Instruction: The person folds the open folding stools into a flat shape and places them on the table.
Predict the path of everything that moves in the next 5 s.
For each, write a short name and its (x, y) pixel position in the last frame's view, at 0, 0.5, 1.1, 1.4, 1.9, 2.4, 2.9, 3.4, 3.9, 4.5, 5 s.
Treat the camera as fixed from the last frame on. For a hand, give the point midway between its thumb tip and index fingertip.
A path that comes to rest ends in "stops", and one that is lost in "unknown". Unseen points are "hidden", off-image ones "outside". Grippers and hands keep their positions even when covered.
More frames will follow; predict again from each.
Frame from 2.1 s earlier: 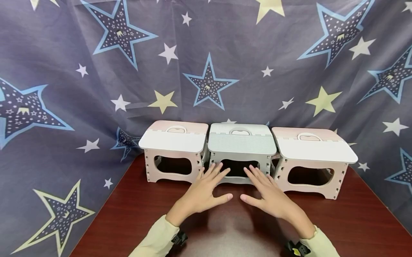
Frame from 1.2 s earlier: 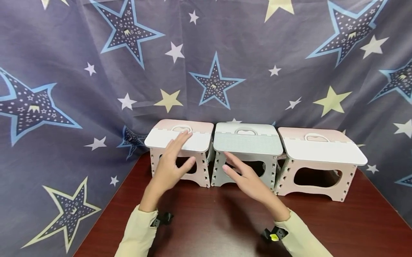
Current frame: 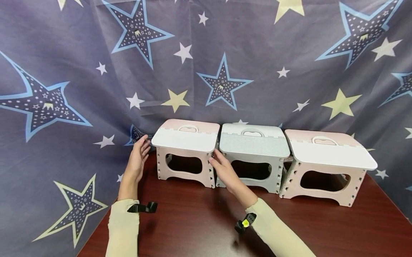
pink and white folding stool: (186, 151) (186, 151) (185, 151) (184, 151) (182, 153) (180, 154) (178, 156) (177, 158) (178, 160) stops
left hand: (141, 137) (150, 146) (155, 147) (153, 147) (151, 149) (149, 151) (148, 153) (147, 157) (147, 160) stops
right hand: (207, 152) (206, 151) (204, 151) (203, 151) (202, 154) (202, 156) (201, 159) (200, 163) (201, 166) stops

